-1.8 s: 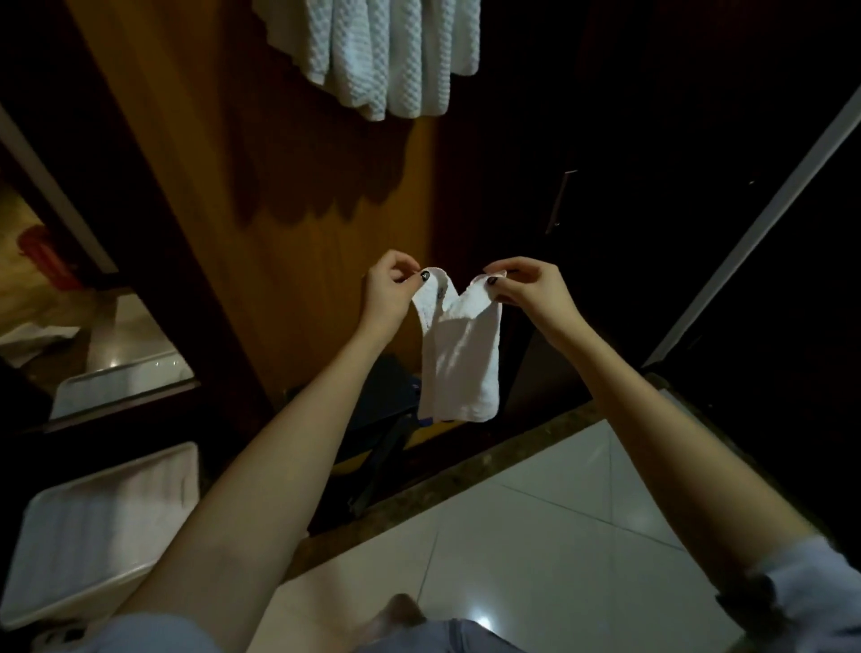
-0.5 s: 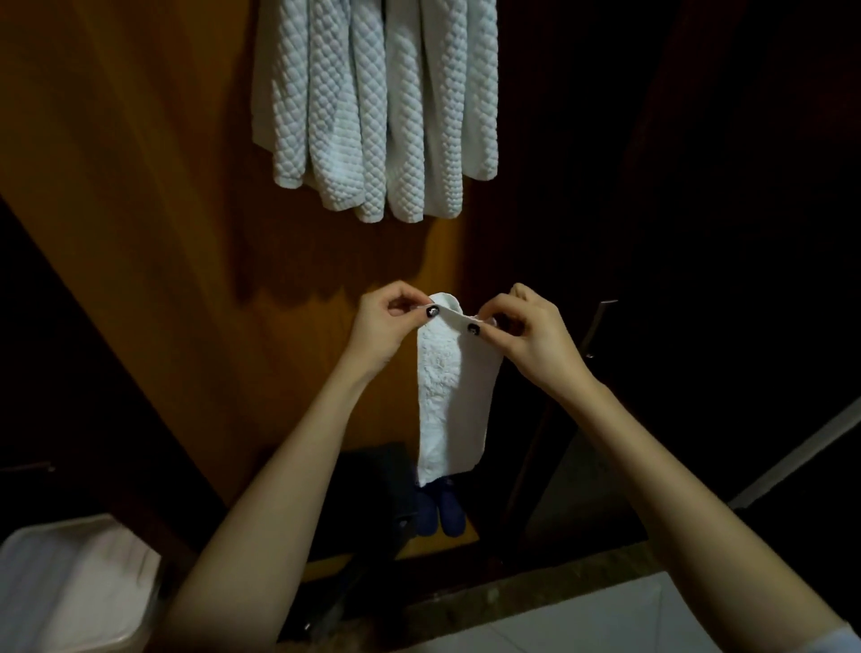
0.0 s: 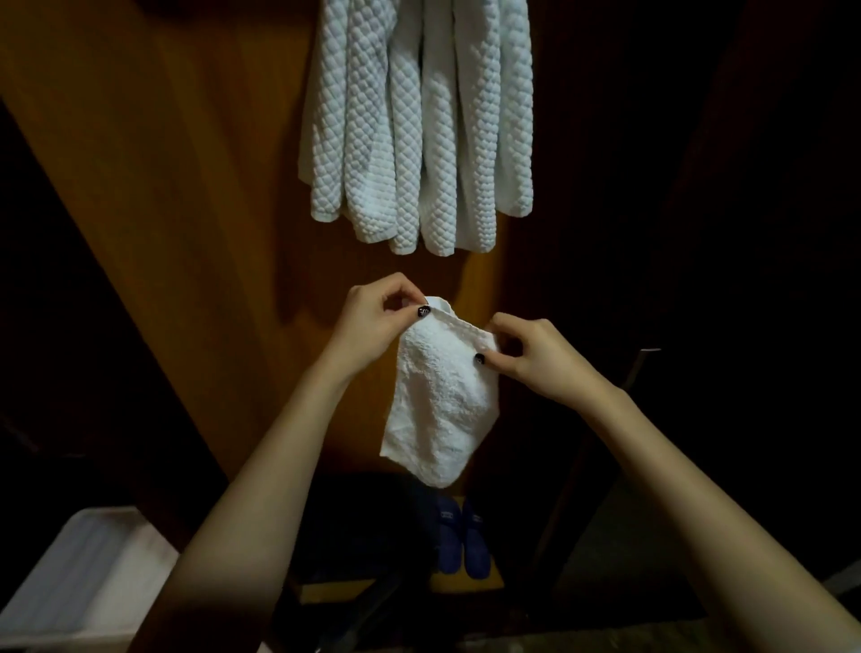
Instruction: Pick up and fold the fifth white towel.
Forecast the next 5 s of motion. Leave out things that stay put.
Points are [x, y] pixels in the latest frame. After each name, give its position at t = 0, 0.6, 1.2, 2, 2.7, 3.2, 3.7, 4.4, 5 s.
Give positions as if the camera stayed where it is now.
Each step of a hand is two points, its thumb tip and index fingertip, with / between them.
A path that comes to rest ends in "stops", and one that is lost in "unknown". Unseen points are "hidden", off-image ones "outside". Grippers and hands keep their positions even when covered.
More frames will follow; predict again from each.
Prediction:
small white washcloth: [441, 393] [410, 393] [420, 390] [406, 409] [410, 417] [405, 381] [436, 363] [453, 328] [462, 303]
left hand: [423, 310]/[426, 306] [358, 315]/[361, 310] [359, 329]/[366, 325] [398, 353]/[409, 345] [403, 335]/[399, 319] [389, 321]/[406, 313] [425, 323]/[428, 298] [439, 339]/[427, 289] [443, 348]/[447, 329]
right hand: [480, 353]/[494, 351] [457, 324]/[473, 329] [459, 314]/[463, 312] [438, 359]/[432, 346] [417, 328]/[424, 329] [427, 314]/[442, 310] [456, 263]/[448, 225] [450, 296]/[436, 264] [481, 266]/[474, 232]

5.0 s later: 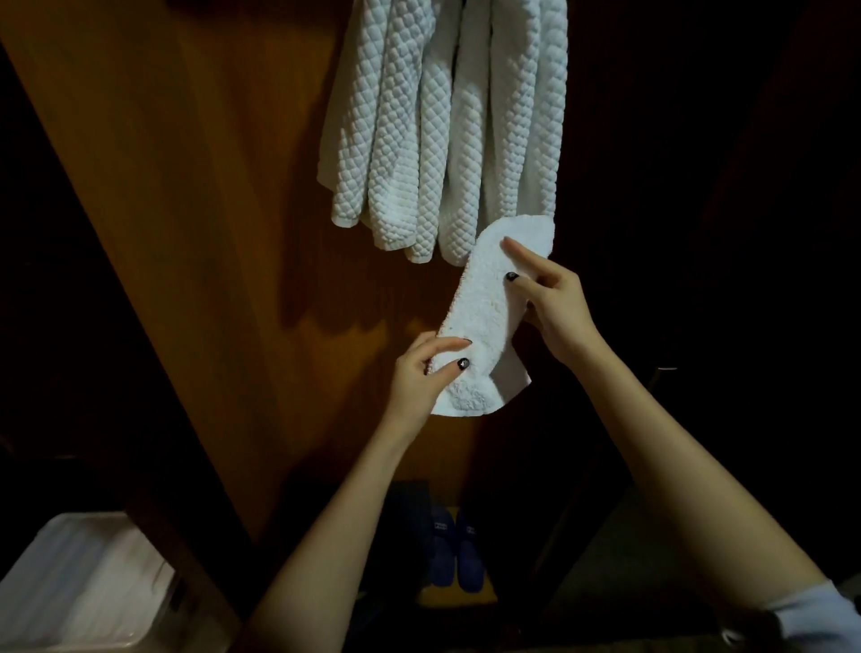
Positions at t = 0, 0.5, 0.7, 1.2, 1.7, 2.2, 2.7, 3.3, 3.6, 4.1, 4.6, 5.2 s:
small white washcloth: [487, 316] [487, 304] [496, 287] [506, 313] [510, 313] [497, 260] [518, 76] outside outside outside outside outside
left hand: [466, 361]/[472, 342] [439, 362]/[413, 330] [453, 370]/[422, 373] [443, 353]/[406, 330] [430, 340]/[424, 321] [388, 260]/[385, 243] [384, 58]/[404, 24] outside outside outside outside outside
right hand: [508, 279]/[502, 245] [522, 277]/[526, 237] [522, 274]/[536, 230] [549, 304]/[560, 259] [549, 314]/[595, 258] [599, 244]/[609, 218] [662, 69]/[657, 53] outside outside outside outside [588, 3]/outside

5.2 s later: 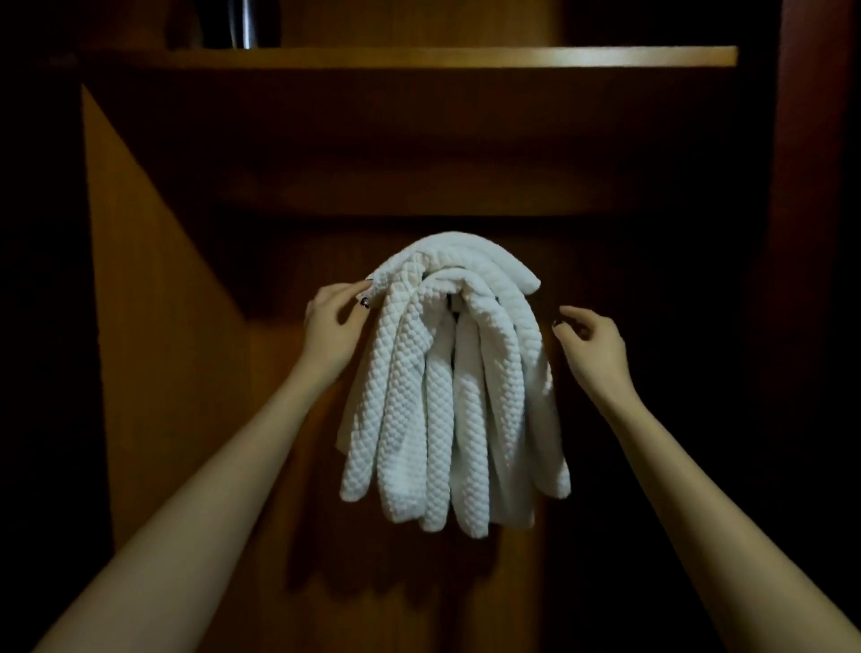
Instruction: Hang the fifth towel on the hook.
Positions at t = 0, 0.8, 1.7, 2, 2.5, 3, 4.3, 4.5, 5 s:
left hand: [362, 302]/[367, 284] outside unknown
right hand: [554, 320]/[559, 305] outside unknown

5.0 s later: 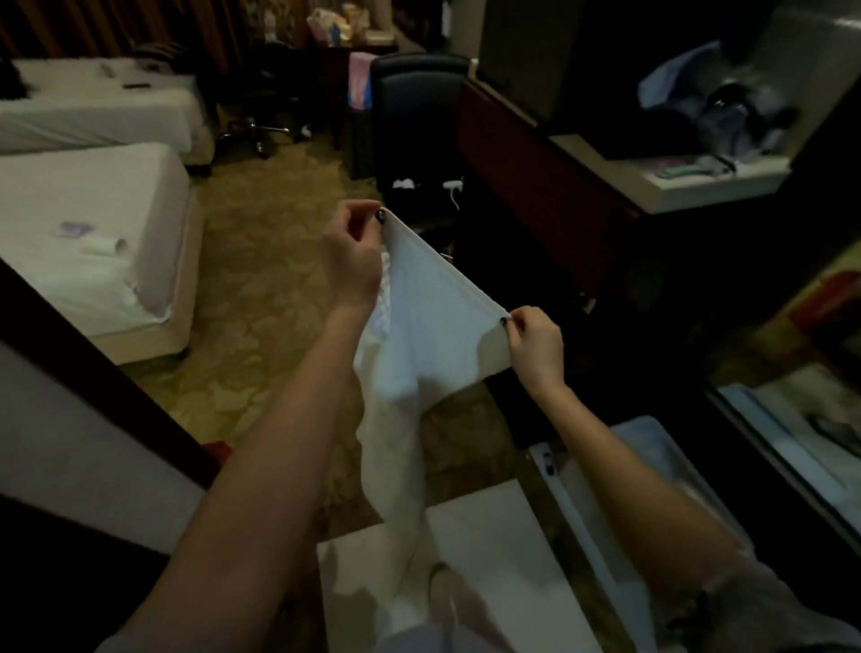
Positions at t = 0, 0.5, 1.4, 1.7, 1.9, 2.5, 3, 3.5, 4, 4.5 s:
white waffle-textured towel with embossed logo: [417, 350] [538, 513] hidden hidden hidden hidden hidden hidden hidden hidden
left hand: [373, 219]/[377, 210] [496, 401]/[504, 398] unknown
right hand: [508, 318]/[507, 320] [743, 550]/[732, 552] unknown

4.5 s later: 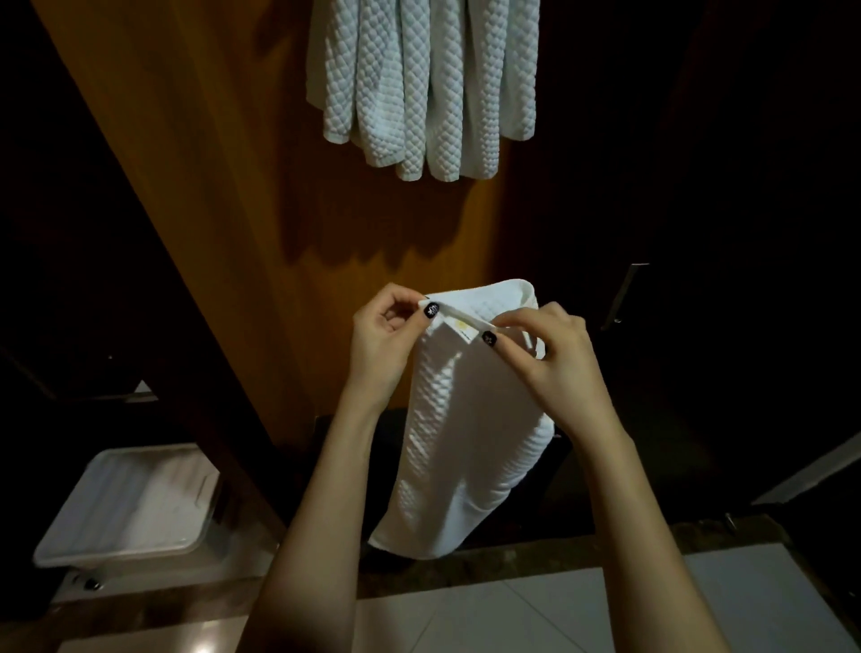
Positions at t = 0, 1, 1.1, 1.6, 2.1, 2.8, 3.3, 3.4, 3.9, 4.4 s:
white waffle-textured towel with embossed logo: [464, 424] [391, 373] [397, 383] [456, 422] [455, 417] [412, 456] [433, 450] [439, 450] [419, 406] [454, 401]
left hand: [433, 308]/[429, 304] [323, 216]/[310, 210] [321, 220]/[306, 212] [344, 251]/[333, 245] [399, 284]/[412, 273] [425, 265]/[423, 250] [436, 277]/[438, 256] [430, 265]/[434, 246] [380, 239]/[407, 233] [423, 268]/[436, 238]
right hand: [490, 336]/[490, 334] [523, 326]/[533, 324] [532, 308]/[542, 315] [570, 235]/[574, 236] [527, 304]/[515, 302] [434, 276]/[445, 270] [431, 286]/[458, 275] [456, 282]/[487, 271] [489, 260]/[517, 256] [492, 177]/[508, 159]

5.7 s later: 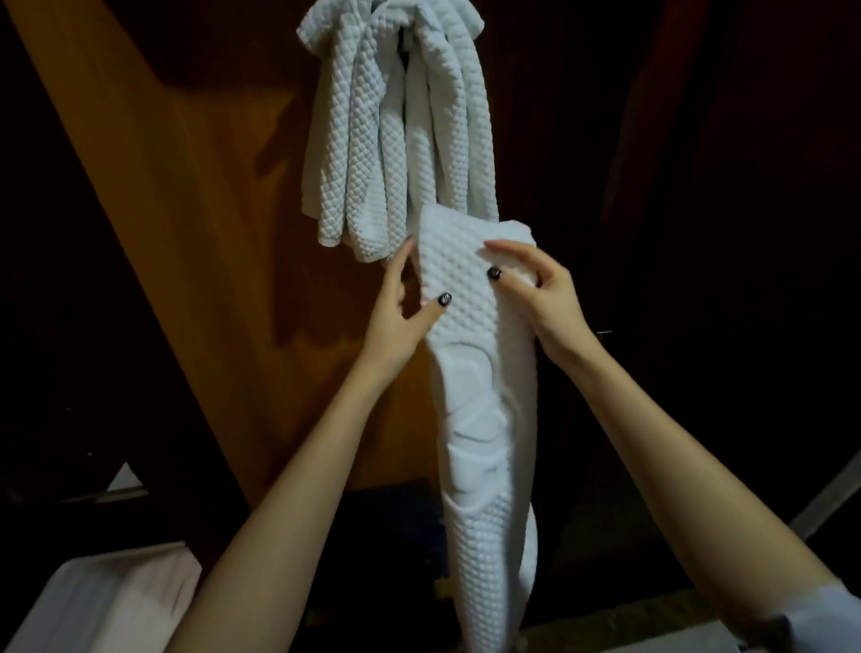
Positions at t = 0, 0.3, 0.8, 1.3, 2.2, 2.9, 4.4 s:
white waffle-textured towel with embossed logo: [480, 417] [468, 385] [452, 383] [460, 444] [465, 400] [466, 388] [515, 383]
left hand: [442, 300]/[412, 244] [456, 379]/[420, 313] [442, 447]/[382, 392] [424, 319]/[361, 245] [442, 266]/[444, 231] [409, 322]/[388, 274] [471, 426]/[463, 388]
right hand: [490, 272]/[486, 245] [501, 266]/[497, 237] [487, 247]/[483, 221] [469, 293]/[467, 252] [507, 346]/[541, 271] [493, 289]/[492, 251] [551, 266]/[555, 236]

